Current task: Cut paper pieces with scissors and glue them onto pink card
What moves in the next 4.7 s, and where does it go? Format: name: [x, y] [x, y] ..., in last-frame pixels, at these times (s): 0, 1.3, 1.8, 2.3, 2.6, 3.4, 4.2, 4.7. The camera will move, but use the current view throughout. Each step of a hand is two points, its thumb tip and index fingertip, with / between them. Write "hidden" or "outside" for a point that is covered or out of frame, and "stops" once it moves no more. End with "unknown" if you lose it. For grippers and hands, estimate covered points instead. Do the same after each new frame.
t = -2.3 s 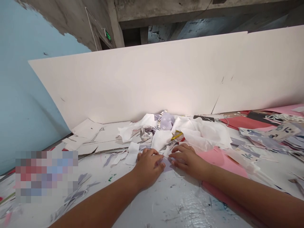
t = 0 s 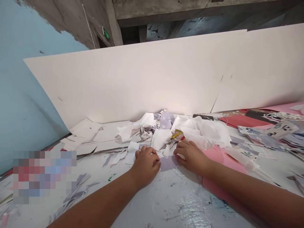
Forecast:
small pink card with lavender back: [168, 163] [166, 165] [165, 164] [165, 164] [165, 165] [163, 165] [163, 164] [161, 164]
left hand: [158, 161]/[160, 165] [155, 163]/[160, 168] [155, 165]/[160, 168] [156, 166]/[159, 169] [155, 166]/[159, 169] [156, 166]/[159, 169] [156, 164]/[160, 168] [147, 155]/[153, 152]
right hand: [178, 155]/[175, 157] [176, 160]/[172, 161] [171, 158]/[166, 159] [173, 157]/[165, 154] [170, 158]/[167, 160] [169, 161]/[164, 160] [169, 168]/[172, 171] [168, 163]/[172, 167]

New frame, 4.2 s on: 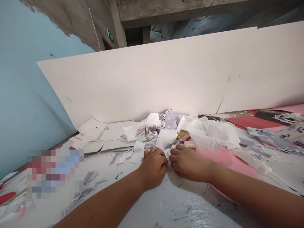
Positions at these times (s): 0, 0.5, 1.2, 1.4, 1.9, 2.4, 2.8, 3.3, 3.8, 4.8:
small pink card with lavender back: [169, 164] [167, 164] [165, 152] [164, 153] [166, 154] [167, 153] [168, 150] [167, 148] [166, 151] [165, 150]
left hand: [162, 164]/[167, 169] [154, 154]/[159, 152] [163, 151]/[163, 158] [162, 153]/[161, 160] [163, 154]/[158, 160] [165, 155]/[162, 161] [165, 155]/[162, 160] [162, 155]/[160, 158] [161, 153]/[159, 154] [158, 149]/[156, 150]
right hand: [176, 169]/[178, 171] [175, 163]/[179, 167] [171, 146]/[174, 151] [170, 147]/[171, 151] [168, 148]/[173, 154] [168, 146]/[169, 151] [170, 144]/[169, 147] [171, 142]/[170, 144] [171, 145]/[174, 147] [172, 148]/[177, 147]

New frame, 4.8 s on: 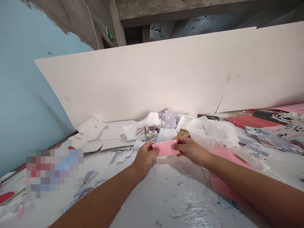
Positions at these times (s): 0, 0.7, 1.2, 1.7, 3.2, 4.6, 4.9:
small pink card with lavender back: [165, 149] [172, 168] stops
small glue bottle with yellow label: hidden hidden [191, 145] [186, 138] [172, 147] [172, 149] [171, 149]
left hand: [158, 148]/[157, 149] [142, 140]/[144, 138] [158, 160]/[163, 157] [158, 160]/[163, 159] [154, 157]/[159, 159] [152, 158]/[159, 158] [153, 158]/[158, 161]
right hand: [172, 147]/[177, 146] [183, 151]/[186, 151] [207, 150]/[195, 145] [194, 145]/[190, 142] [169, 148]/[170, 144] [168, 151]/[170, 146] [167, 152]/[169, 145]

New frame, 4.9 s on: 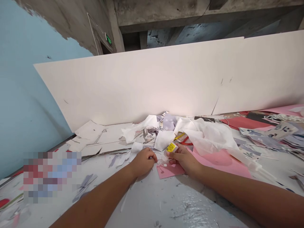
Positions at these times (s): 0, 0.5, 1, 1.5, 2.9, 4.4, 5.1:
right hand: [166, 153]/[168, 147] [166, 152]/[168, 147] [168, 147]/[169, 147] [167, 148]/[168, 147] [168, 148]/[169, 147] [166, 150]/[168, 149] [166, 151]/[168, 152]

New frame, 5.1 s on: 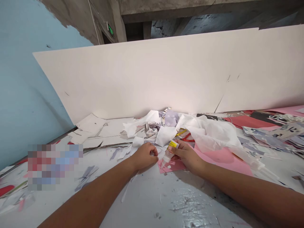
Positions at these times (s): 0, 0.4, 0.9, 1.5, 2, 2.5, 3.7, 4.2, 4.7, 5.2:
small glue bottle with yellow label: [170, 151] [170, 153] [170, 152] [172, 150] [174, 150] [176, 148] [181, 144] [181, 142] stops
right hand: [168, 147]/[170, 148] [168, 148]/[170, 148] [168, 148]/[170, 148] [168, 147]/[170, 146] [169, 147]/[173, 145] [171, 145]/[175, 144] [176, 144]/[176, 142] [176, 141]/[176, 139] [176, 140]/[177, 137] [176, 138]/[178, 137]

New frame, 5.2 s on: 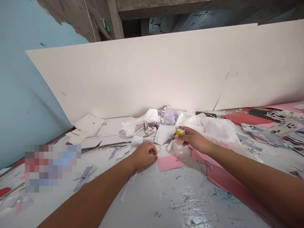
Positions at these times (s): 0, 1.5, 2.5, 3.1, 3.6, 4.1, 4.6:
small glue bottle with yellow label: [180, 139] [173, 141] [167, 142] [164, 144] [164, 143] [169, 142] [166, 143]
right hand: [175, 136]/[177, 135] [170, 137]/[174, 137] [163, 140]/[168, 140] [162, 141]/[166, 141] [161, 141]/[166, 142] [165, 139]/[169, 139] [163, 143]/[167, 142]

